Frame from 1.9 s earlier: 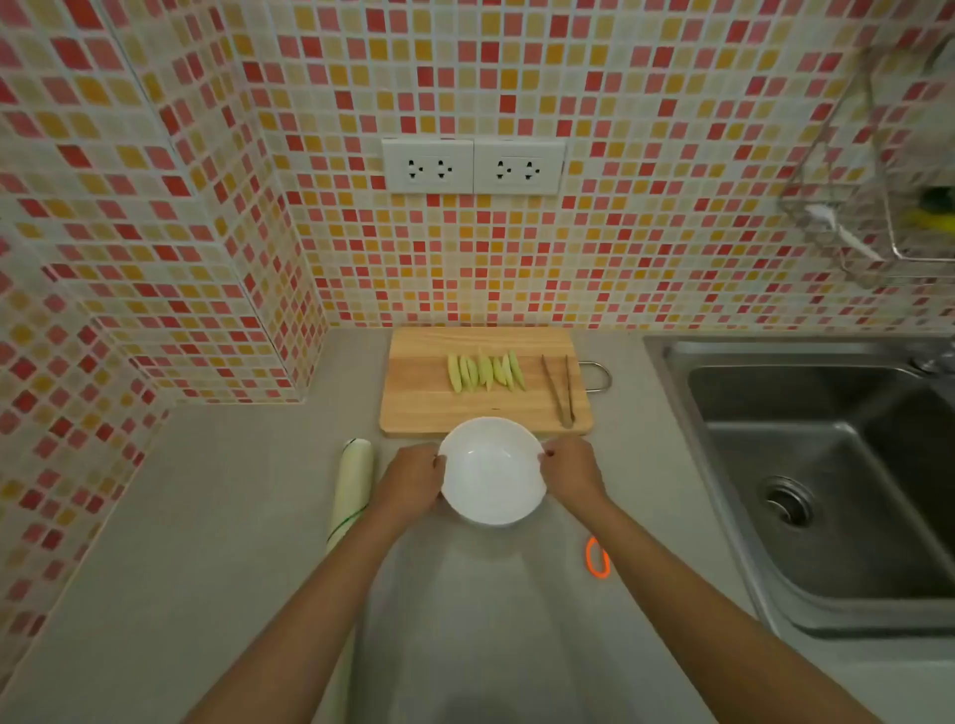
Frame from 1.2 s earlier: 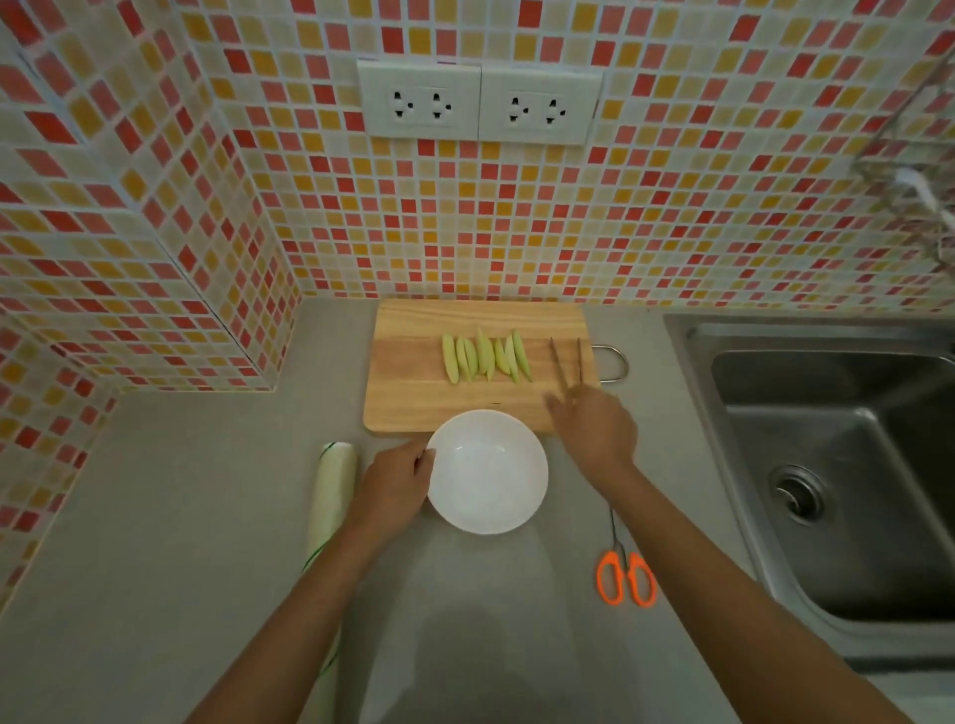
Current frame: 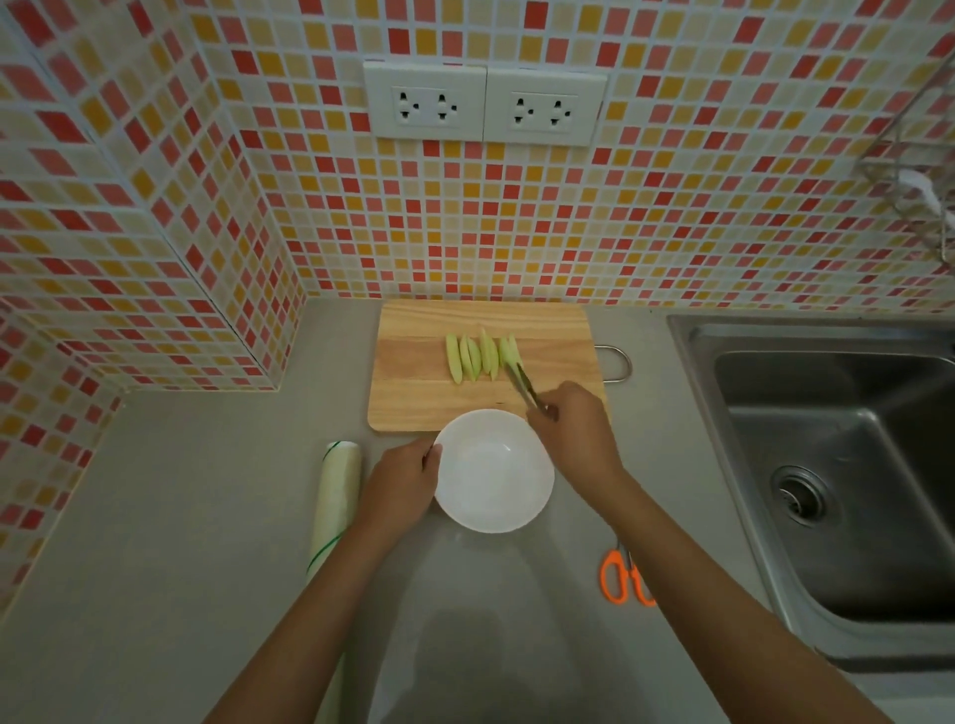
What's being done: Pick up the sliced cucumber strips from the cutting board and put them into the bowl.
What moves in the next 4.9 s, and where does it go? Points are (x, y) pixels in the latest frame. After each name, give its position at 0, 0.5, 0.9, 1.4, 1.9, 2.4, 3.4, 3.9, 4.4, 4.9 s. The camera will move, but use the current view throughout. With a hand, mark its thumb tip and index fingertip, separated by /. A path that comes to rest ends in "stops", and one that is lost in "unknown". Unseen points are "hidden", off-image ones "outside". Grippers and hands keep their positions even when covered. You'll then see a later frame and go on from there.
metal tongs: (527, 390) (540, 401) (526, 374) (526, 504) (517, 373) (518, 477) (503, 373) (505, 465) (482, 368) (512, 486)
cucumber strip: (512, 355) (488, 489) stops
cucumber strip: (514, 356) (514, 356) (514, 350) (498, 468) (506, 475) (506, 475) (506, 475) (506, 475) (506, 475) hidden
cucumber strip: (504, 357) (504, 357) (504, 357) (504, 357) (505, 355) (494, 440) (491, 477) hidden hidden hidden
cucumber strip: (489, 354) (489, 354) (489, 354) (489, 354) (489, 354) (489, 354) (497, 351) (488, 464) (491, 468) hidden
cucumber strip: (475, 357) (475, 357) (475, 357) (475, 357) (475, 357) (475, 357) (475, 357) (475, 357) (474, 355) (494, 463)
right hand: (535, 411)/(547, 429) (539, 415)/(552, 429) (537, 386)/(537, 388) (528, 509)/(538, 513) (523, 387)/(525, 388) (526, 493)/(535, 511) (508, 391)/(523, 400) (507, 481)/(527, 499) (489, 384)/(490, 390) (522, 504)/(540, 524)

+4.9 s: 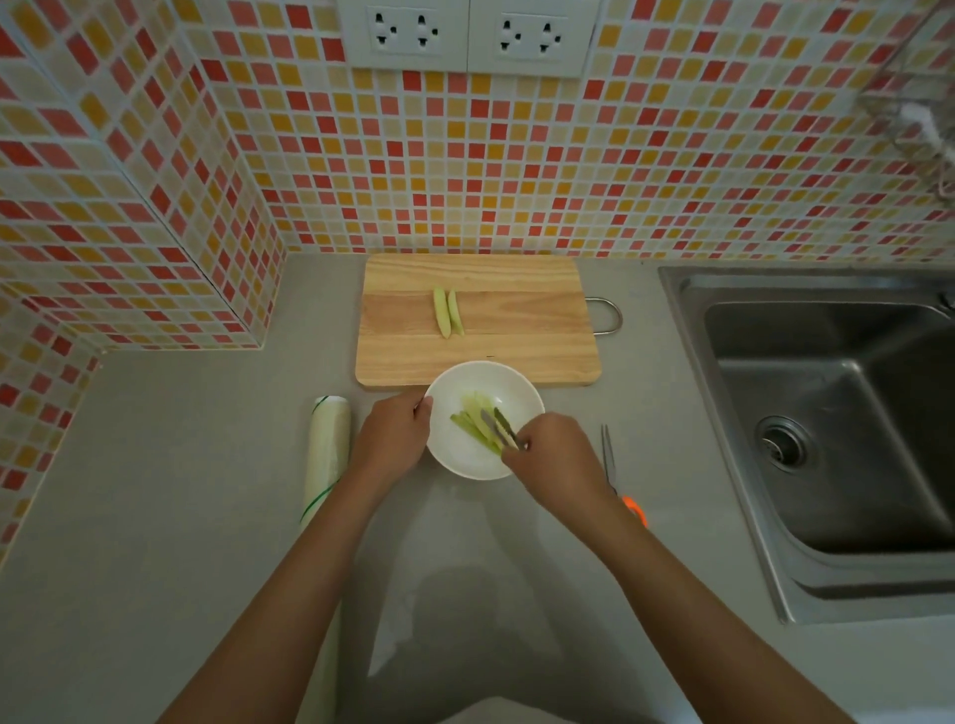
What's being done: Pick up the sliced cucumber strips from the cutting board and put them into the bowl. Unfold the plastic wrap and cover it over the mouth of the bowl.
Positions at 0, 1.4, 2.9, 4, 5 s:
white bowl: (485, 419) (483, 417) (486, 416) (495, 454) (494, 560)
metal tongs: (503, 430) (507, 385) (556, 316) (562, 337) (562, 337)
left hand: (423, 394)/(432, 402) (422, 395)/(438, 412) (421, 396)/(437, 407) (426, 432)/(447, 432) (400, 486)/(389, 474)
right hand: (513, 451)/(531, 469) (507, 405)/(532, 423) (546, 329)/(567, 337) (558, 429)/(557, 460) (550, 499)/(543, 519)

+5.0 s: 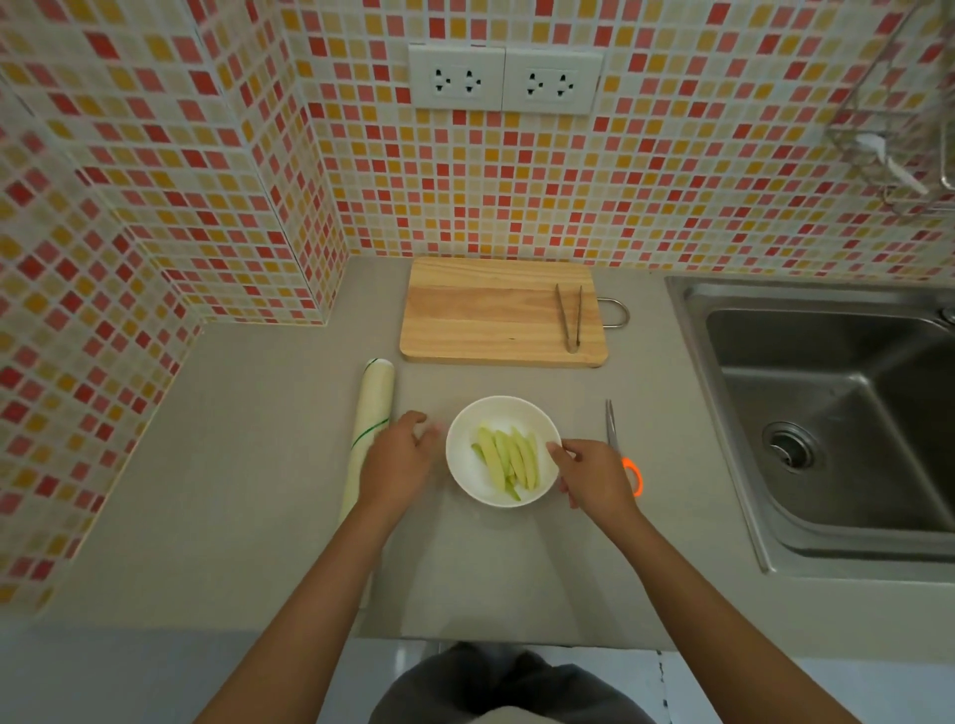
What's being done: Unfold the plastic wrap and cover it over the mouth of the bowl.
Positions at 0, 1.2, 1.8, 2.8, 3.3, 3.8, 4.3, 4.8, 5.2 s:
white bowl: (503, 451) (535, 476) stops
roll of plastic wrap: (360, 472) (444, 390) (492, 410) (485, 417) (487, 419) (481, 405) (489, 402) (479, 387) (458, 362)
left hand: (433, 420)/(423, 416) (447, 350)/(454, 368) (484, 367)/(493, 371) (490, 381)/(500, 392) (483, 382)/(504, 394) (473, 366)/(504, 382) (504, 351)/(509, 388) (493, 345)/(498, 373) (467, 322)/(471, 351)
right hand: (554, 441)/(548, 460) (498, 353)/(503, 367) (509, 386)/(509, 395) (534, 368)/(532, 372) (546, 337)/(543, 358) (513, 359)/(511, 400) (560, 363)/(545, 398) (552, 342)/(541, 390) (528, 402)/(540, 445)

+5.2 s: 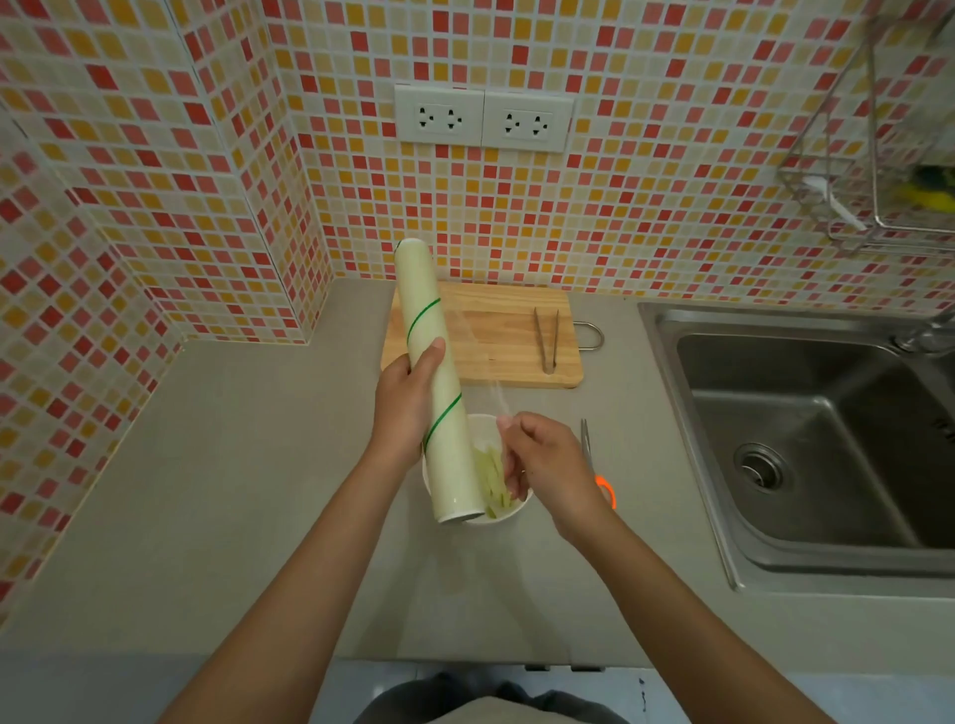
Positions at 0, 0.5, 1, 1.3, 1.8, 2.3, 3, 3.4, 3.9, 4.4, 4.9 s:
roll of plastic wrap: (437, 381) (472, 400) (455, 420) (448, 428) (448, 446) (436, 450) (408, 459) (406, 464) stops
left hand: (443, 340)/(447, 368) (481, 360)/(492, 389) (477, 375)/(472, 409) (455, 387)/(466, 410) (484, 409)/(466, 416) (477, 425)/(456, 422) (428, 422)/(424, 429) (432, 424)/(421, 429) (421, 427)/(416, 423) (420, 426)/(415, 416) (419, 426)/(413, 415)
right hand: (501, 418)/(511, 458) (520, 355)/(485, 402) (521, 366)/(523, 400) (537, 371)/(522, 402) (552, 389)/(539, 395) (563, 406)/(553, 408) (568, 425)/(559, 426) (571, 429)/(562, 433) (565, 439)/(557, 443) (547, 459)/(538, 461) (562, 448)/(555, 447)

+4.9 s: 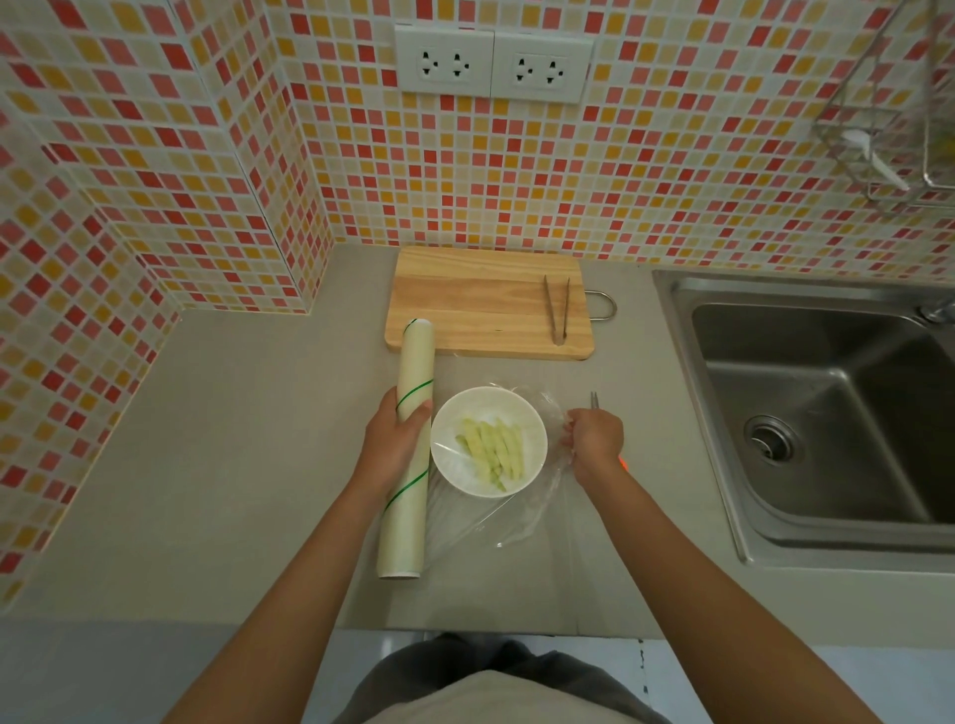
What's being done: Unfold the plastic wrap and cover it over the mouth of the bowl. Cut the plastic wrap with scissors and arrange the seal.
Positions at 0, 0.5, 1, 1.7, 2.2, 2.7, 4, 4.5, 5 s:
roll of plastic wrap: (410, 443) (411, 444) (409, 447) (397, 442) (390, 441) (388, 444) (394, 440) stops
orange-handled scissors: (619, 458) (619, 458) (619, 458) (619, 458) (619, 458) (619, 458) (599, 461) (590, 488) (453, 663)
left hand: (426, 400)/(419, 388) (426, 402)/(422, 392) (435, 400)/(424, 408) (402, 392)/(407, 402) (389, 389)/(403, 407) (383, 394)/(400, 398) (393, 389)/(407, 400) (384, 387)/(397, 403) (386, 385)/(401, 398)
right hand: (572, 422)/(565, 421) (531, 402)/(518, 392) (537, 407)/(511, 400) (537, 406)/(513, 401) (539, 402)/(514, 398) (538, 403)/(514, 400) (595, 462)/(610, 471) (584, 468)/(591, 503) (459, 613)/(469, 677)

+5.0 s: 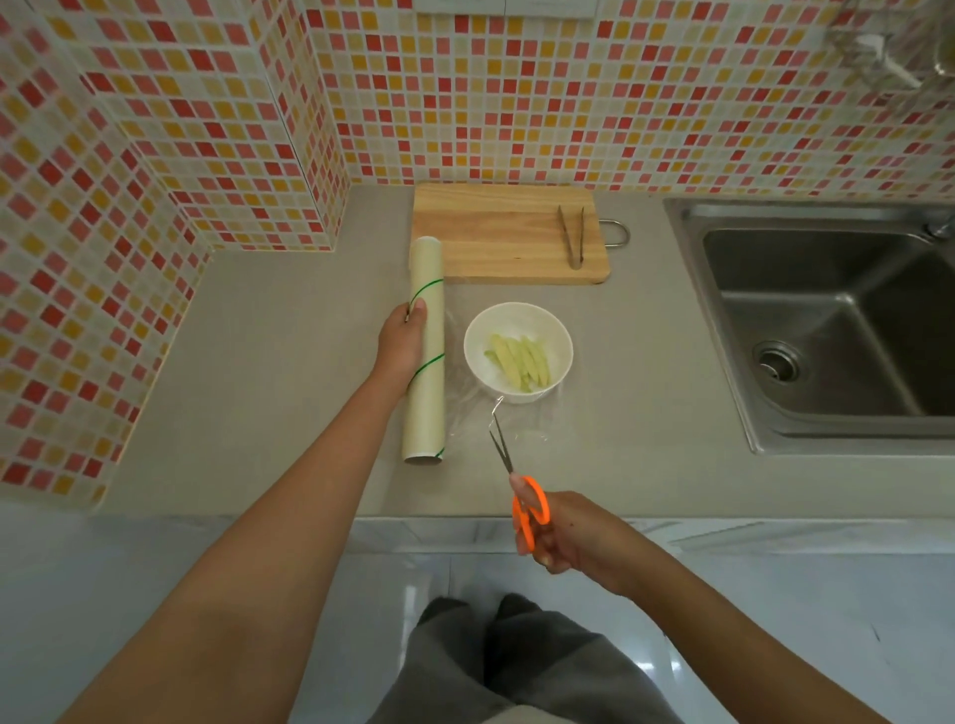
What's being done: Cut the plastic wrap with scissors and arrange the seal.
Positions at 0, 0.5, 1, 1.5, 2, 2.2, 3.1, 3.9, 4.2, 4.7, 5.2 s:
orange-handled scissors: (516, 481) (462, 453) (458, 446) (461, 441) (464, 427) (463, 419) (459, 382) (458, 340) (458, 323) (460, 304) (462, 283)
left hand: (420, 301)/(433, 316) (417, 303)/(430, 320) (418, 301)/(432, 322) (418, 307)/(432, 330) (419, 312)/(431, 337) (420, 314)/(431, 338) (421, 314)/(439, 335) stops
right hand: (506, 476)/(517, 531) (448, 441)/(453, 500) (449, 438)/(447, 492) (453, 430)/(457, 487) (458, 419)/(464, 477) (454, 412)/(464, 465) (451, 370)/(459, 425) (447, 325)/(455, 380) (448, 308)/(453, 362) (450, 289)/(455, 338) (450, 267)/(457, 311)

